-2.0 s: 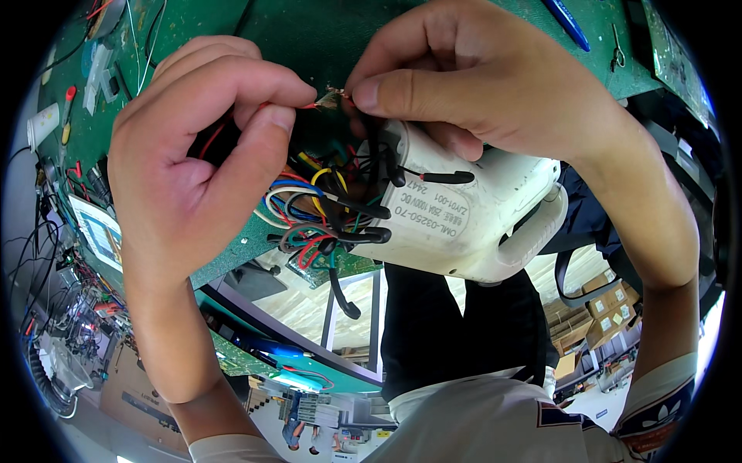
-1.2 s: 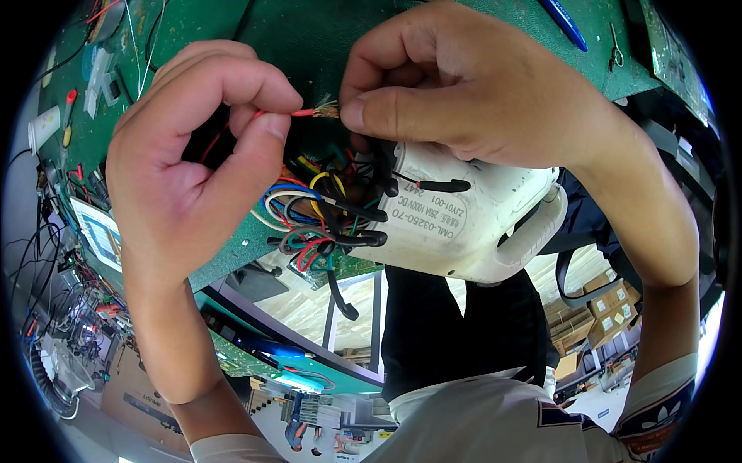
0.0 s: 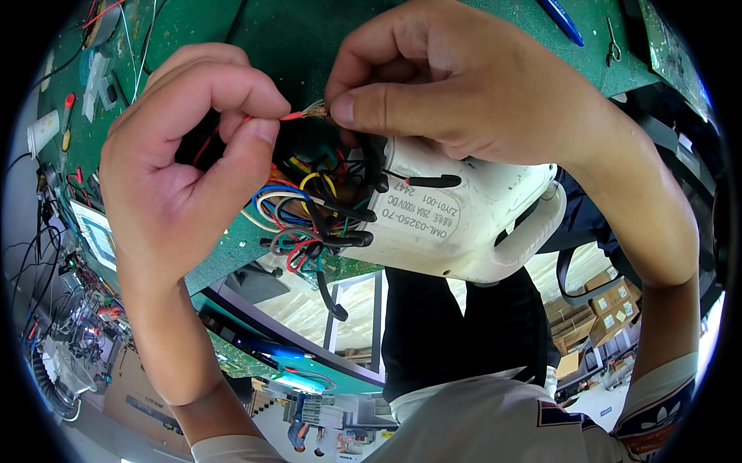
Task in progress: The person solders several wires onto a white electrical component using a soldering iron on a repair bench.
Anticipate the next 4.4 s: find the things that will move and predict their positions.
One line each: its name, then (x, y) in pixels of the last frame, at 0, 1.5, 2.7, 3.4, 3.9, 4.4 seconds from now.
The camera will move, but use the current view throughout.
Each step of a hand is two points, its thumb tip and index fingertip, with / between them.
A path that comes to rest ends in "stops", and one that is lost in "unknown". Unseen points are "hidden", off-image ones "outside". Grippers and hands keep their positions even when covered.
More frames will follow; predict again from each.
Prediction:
left hand: (247, 127)/(258, 106) (251, 130)/(253, 120) (246, 128)/(255, 119) (257, 129)/(266, 111) (279, 125)/(270, 118) (289, 137)/(278, 90)
right hand: (345, 117)/(357, 130) (365, 121)/(355, 125) (355, 131)/(345, 119) outside (106, 156)/(109, 137) (149, 107)/(147, 98)

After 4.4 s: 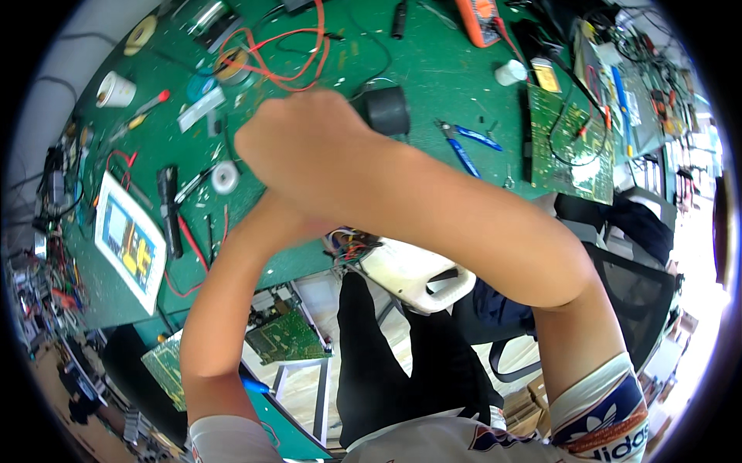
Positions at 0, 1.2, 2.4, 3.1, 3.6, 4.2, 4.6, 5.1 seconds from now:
black-handled soldering iron: hidden hidden (561, 61) (546, 114) (526, 165) (494, 156) stops
silver solder wire: hidden (345, 108) (343, 123) stops
left hand: (331, 214)/(336, 188) (327, 214)/(336, 183) (329, 208)/(336, 203) stops
right hand: (295, 167)/(291, 161) (231, 164)/(222, 159) (584, 84)/(549, 86) (613, 107)/(603, 99) (572, 194)/(540, 165) (510, 174)/(503, 161) (511, 170)/(500, 153) (509, 170)/(497, 152)

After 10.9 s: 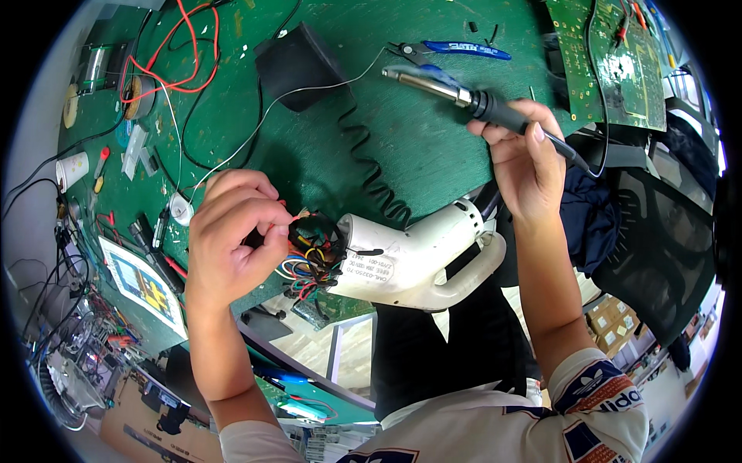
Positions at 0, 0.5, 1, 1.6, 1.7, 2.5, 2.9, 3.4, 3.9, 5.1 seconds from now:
black-handled soldering iron: (496, 111) (458, 179) (417, 199) (416, 207) (415, 208) (412, 208) (412, 209) (411, 212) (412, 218) hidden
right hand: (535, 128)/(505, 105) (490, 188)/(467, 158) (439, 210)/(424, 180) (440, 225)/(424, 192) (439, 229)/(424, 193) (435, 230)/(418, 195) (436, 230)/(419, 199) (434, 239)/(420, 201) (425, 243)/(418, 211) unknown

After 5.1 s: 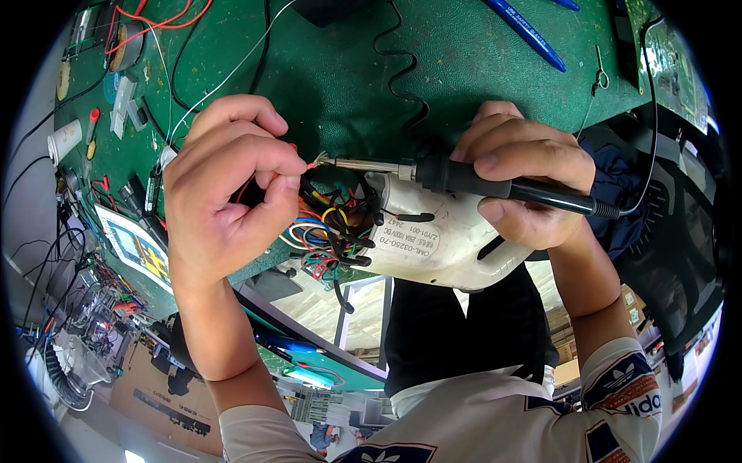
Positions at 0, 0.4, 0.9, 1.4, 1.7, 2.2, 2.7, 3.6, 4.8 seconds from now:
black-handled soldering iron: hidden (462, 182) (461, 190) (454, 214) (454, 215) (456, 209) (457, 203) (462, 203) (522, 146)

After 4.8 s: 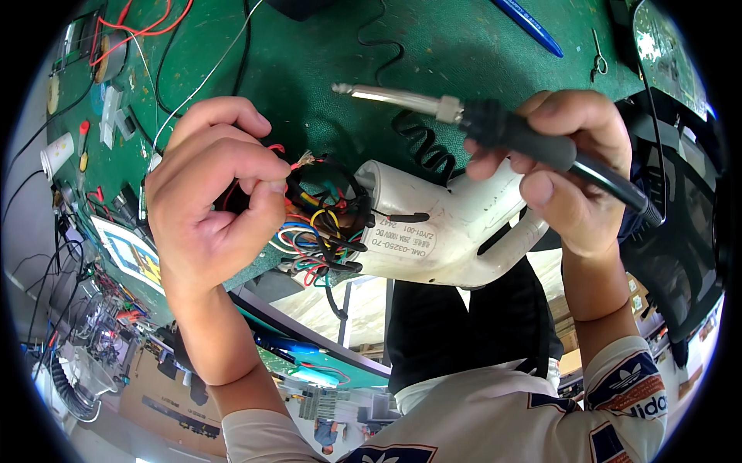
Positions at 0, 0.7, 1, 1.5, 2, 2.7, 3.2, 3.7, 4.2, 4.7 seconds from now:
black-handled soldering iron: (519, 134) (464, 101) (452, 100) (432, 103) (431, 101) (432, 100) (431, 98) (433, 96) (446, 88) (451, 87)
right hand: (545, 183)/(529, 110) (502, 88)/(473, 73) (486, 76)/(460, 71) (450, 79)/(429, 75) (449, 78)/(429, 75) (452, 77)/(431, 74) (453, 73)/(430, 77) (456, 70)/(433, 71) (496, 59)/(457, 65) (499, 56)/(462, 62)

